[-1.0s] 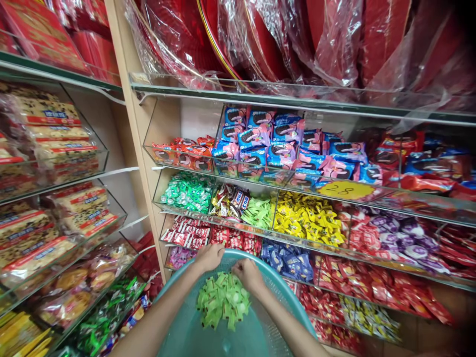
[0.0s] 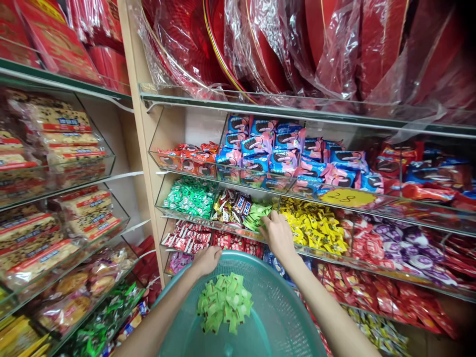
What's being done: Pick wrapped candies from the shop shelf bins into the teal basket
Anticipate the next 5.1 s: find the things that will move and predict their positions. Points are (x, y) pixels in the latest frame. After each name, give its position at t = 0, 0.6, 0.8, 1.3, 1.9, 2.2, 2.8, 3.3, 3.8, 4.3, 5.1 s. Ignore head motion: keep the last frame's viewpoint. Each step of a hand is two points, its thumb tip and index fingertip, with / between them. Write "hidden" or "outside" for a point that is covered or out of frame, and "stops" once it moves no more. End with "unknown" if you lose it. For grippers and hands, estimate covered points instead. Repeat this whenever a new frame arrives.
teal plastic basket: (239, 310) (240, 316) (236, 319) (233, 324) (234, 320) (236, 315) (238, 315) (234, 325) (230, 328) (230, 329) (234, 315)
light green wrapped candy: (263, 218) (266, 216) (238, 233) (220, 282) hidden hidden hidden hidden hidden hidden hidden
light green wrapped candy: hidden hidden hidden hidden hidden hidden hidden (233, 244) (228, 275) (227, 278) hidden
right hand: (262, 225)/(264, 226) (267, 220)/(263, 214) (245, 239)/(239, 234) (222, 280)/(217, 282) (225, 288)/(217, 282) (235, 258)/(230, 256) (252, 219)/(252, 222) (236, 249)/(233, 246) (232, 273)/(233, 280) (233, 277)/(230, 281) (251, 233)/(249, 231)

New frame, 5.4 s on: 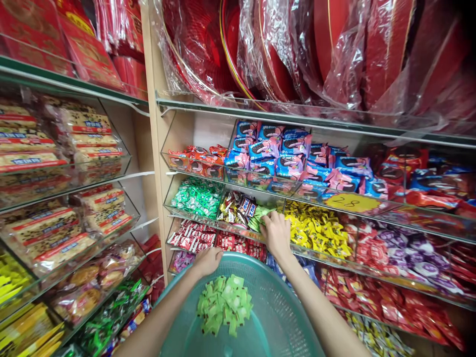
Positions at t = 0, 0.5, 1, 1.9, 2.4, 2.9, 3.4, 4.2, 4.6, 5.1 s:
teal plastic basket: (239, 311) (239, 315) (234, 321) (240, 313) (239, 311) (239, 310) (234, 314) (236, 322) (237, 316) (241, 313)
light green wrapped candy: hidden (263, 214) (228, 269) hidden hidden hidden hidden hidden hidden hidden
right hand: (263, 223)/(263, 221) (266, 216)/(265, 215) (232, 264)/(230, 268) (259, 215)/(259, 217) (261, 213)/(261, 216) (265, 210)/(266, 213) (233, 262)/(232, 265) (242, 279)/(242, 281) (235, 277)/(238, 278) (270, 216)/(271, 219)

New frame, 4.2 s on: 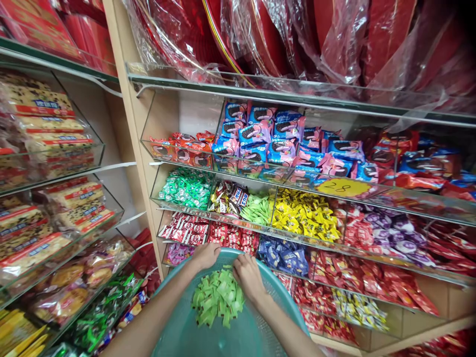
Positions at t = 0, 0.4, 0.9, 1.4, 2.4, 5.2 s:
teal plastic basket: (229, 308) (231, 302) (234, 300) (233, 304) (226, 301) (229, 296)
left hand: (220, 248)/(221, 252) (221, 245)/(222, 248) (218, 243)/(220, 244) (217, 243)/(218, 245) (216, 241)/(218, 243) (211, 241)/(213, 240)
right hand: (235, 268)/(235, 270) (227, 266)/(230, 267) (261, 205)/(262, 208) (260, 204)/(261, 207) (235, 271)/(236, 272) (246, 197)/(247, 193)

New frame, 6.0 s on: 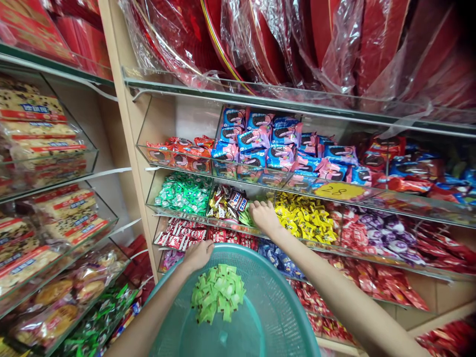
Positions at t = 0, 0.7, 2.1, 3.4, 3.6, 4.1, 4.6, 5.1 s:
teal plastic basket: (232, 306) (233, 309) (234, 312) (230, 321) (232, 319) (238, 316) (236, 316) (232, 321)
left hand: (213, 245)/(214, 246) (213, 247)/(214, 248) (214, 248)/(216, 248) (218, 253)/(217, 257) (219, 252)/(219, 254) (218, 249)/(218, 252) (218, 250)/(218, 252) (220, 252)/(221, 254)
right hand: (252, 209)/(252, 210) (251, 213)/(250, 211) (253, 210)/(248, 208) (226, 282)/(226, 283) (230, 270)/(228, 268) (260, 233)/(256, 222) (258, 231)/(254, 224) (228, 280)/(229, 282)

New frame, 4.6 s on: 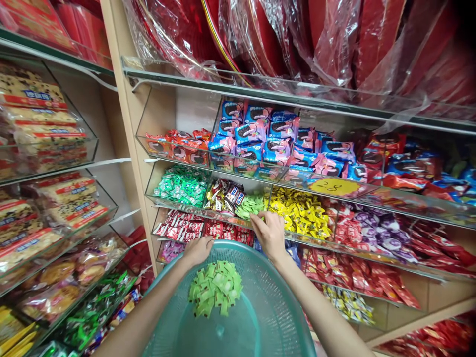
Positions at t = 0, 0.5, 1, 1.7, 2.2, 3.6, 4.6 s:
teal plastic basket: (228, 302) (223, 307) (223, 305) (227, 302) (230, 300) (238, 312) (235, 307)
light green wrapped candy: hidden hidden hidden hidden (266, 205) (229, 254) hidden
left hand: (213, 241)/(214, 243) (215, 243)/(216, 245) (215, 244)/(216, 246) (222, 243)/(220, 243) (229, 243)/(227, 244) (231, 246)/(232, 245) (230, 245)/(228, 246)
right hand: (252, 223)/(248, 216) (222, 269)/(222, 271) (219, 273)/(219, 267) (245, 251)/(242, 246) (266, 204)/(268, 204) (229, 262)/(232, 261) (261, 219)/(263, 216)

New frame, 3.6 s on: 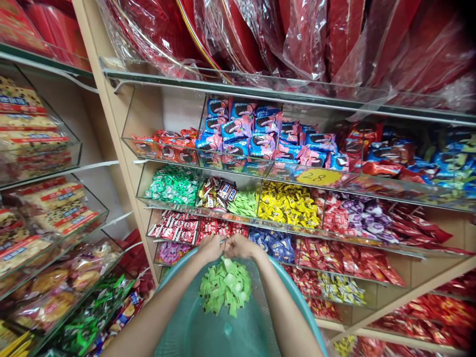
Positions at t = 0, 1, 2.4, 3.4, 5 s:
light green wrapped candy: hidden (256, 212) (222, 252) hidden hidden
right hand: (224, 257)/(227, 256) (252, 213)/(254, 210) (225, 257)/(225, 256) (254, 206)/(251, 200) unknown

